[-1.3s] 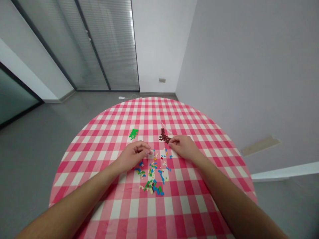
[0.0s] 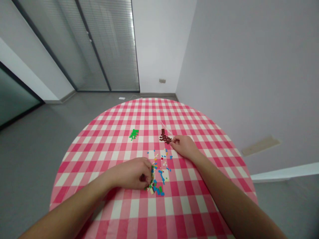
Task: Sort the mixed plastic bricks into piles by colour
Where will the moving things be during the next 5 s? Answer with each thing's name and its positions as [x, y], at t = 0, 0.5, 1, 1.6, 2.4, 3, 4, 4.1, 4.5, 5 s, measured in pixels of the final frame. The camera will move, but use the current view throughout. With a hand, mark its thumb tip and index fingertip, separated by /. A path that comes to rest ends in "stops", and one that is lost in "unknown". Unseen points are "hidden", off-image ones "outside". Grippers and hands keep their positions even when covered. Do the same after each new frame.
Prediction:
small brown brick: hidden hidden hidden [151, 160] [163, 146] [171, 143] hidden hidden hidden hidden
left hand: [145, 183]/[145, 190] [147, 185]/[148, 193] [149, 188]/[148, 193] [149, 159]/[150, 163] [151, 157]/[150, 162] [152, 163]/[151, 168] [153, 183]/[151, 187] [152, 184]/[153, 187] [156, 183]/[158, 184] [156, 182]/[158, 186]
right hand: [172, 142]/[173, 145] [171, 142]/[173, 145] [171, 142]/[173, 145] [164, 146]/[163, 147] [165, 147]/[163, 149] [174, 143]/[172, 146] [171, 141]/[171, 144] stops

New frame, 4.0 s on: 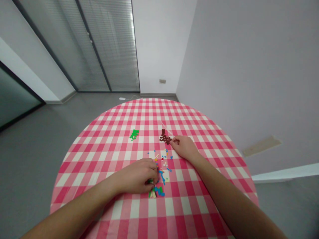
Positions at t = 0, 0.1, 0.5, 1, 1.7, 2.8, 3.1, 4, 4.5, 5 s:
small brown brick: hidden hidden hidden hidden [154, 155] [170, 140] [172, 142] hidden hidden hidden
long brown brick: [156, 194] [156, 194] [156, 194] [156, 194] [156, 194] [156, 194] [156, 194] [155, 187] [154, 184] [157, 184]
left hand: [153, 184]/[151, 187] [153, 184]/[154, 187] [156, 184]/[158, 184] [157, 183]/[158, 186] [153, 156]/[153, 156] [154, 154]/[148, 155] [154, 157]/[153, 159] [159, 206]/[154, 190] [153, 185]/[150, 185] [159, 185]/[156, 187]
right hand: [171, 141]/[172, 145] [172, 141]/[172, 144] [172, 141]/[171, 144] [171, 141]/[171, 144] [158, 154]/[157, 154] [170, 142]/[170, 142] [175, 143]/[174, 145] [168, 141]/[171, 144] stops

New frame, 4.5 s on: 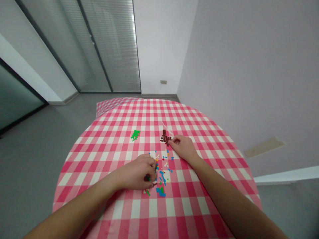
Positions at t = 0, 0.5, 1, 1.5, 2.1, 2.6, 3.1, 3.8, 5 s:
long brown brick: [155, 185] [158, 185] [156, 158] [155, 157] [175, 143] [173, 141] hidden hidden hidden
small green brick: hidden hidden hidden hidden hidden hidden [144, 174] [143, 173] [131, 139]
left hand: [154, 185]/[150, 185] [160, 185]/[157, 187] [154, 158]/[157, 161] [152, 158]/[152, 160] [142, 148]/[145, 148] [139, 151]/[144, 152] [140, 170]/[142, 172] [141, 174]/[143, 177] [130, 140]/[131, 140]
right hand: [170, 141]/[173, 145] [170, 140]/[173, 143] [163, 149]/[163, 150] [158, 159]/[155, 158] [177, 142]/[177, 146] [175, 141]/[173, 143] [173, 138]/[174, 143] stops

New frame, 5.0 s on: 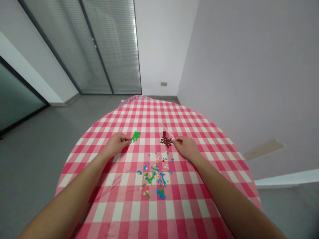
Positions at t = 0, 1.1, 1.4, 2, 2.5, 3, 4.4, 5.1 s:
small green brick: hidden hidden hidden hidden [148, 173] [138, 149] hidden hidden
left hand: [131, 141]/[131, 142] [146, 174]/[149, 179] [147, 175]/[149, 179] [148, 176]/[147, 178] [146, 174]/[145, 174] [136, 150]/[136, 153] [137, 147]/[136, 150] [149, 172]/[145, 176]

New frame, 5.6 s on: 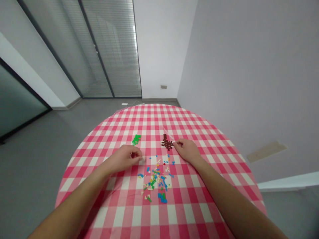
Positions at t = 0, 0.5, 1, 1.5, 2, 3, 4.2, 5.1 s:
small green brick: [142, 157] [131, 145] [132, 145] hidden hidden hidden hidden hidden
left hand: [140, 158]/[140, 162] [130, 145]/[131, 147] [130, 145]/[132, 148] [129, 145]/[131, 147] [134, 144]/[134, 147] [152, 161]/[152, 165] unknown
right hand: [174, 142]/[175, 147] [175, 142]/[175, 147] [174, 142]/[175, 147] [174, 142]/[175, 146] [174, 142]/[175, 147] [174, 142]/[175, 147] [164, 158]/[161, 159] [158, 184]/[154, 189]

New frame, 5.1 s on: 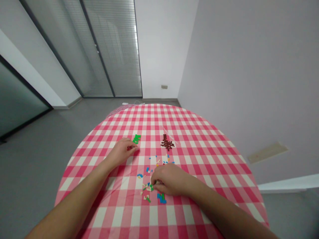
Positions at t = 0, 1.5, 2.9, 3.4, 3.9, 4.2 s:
small green brick: [152, 186] [152, 165] [134, 147] [133, 148] hidden hidden
left hand: [139, 147]/[138, 150] [154, 167]/[154, 169] [130, 150]/[130, 155] [132, 149]/[135, 152] [136, 152]/[135, 156] [133, 149]/[134, 151]
right hand: [158, 185]/[154, 190] [155, 167]/[152, 166] [164, 152]/[161, 150] [166, 150]/[163, 147] stops

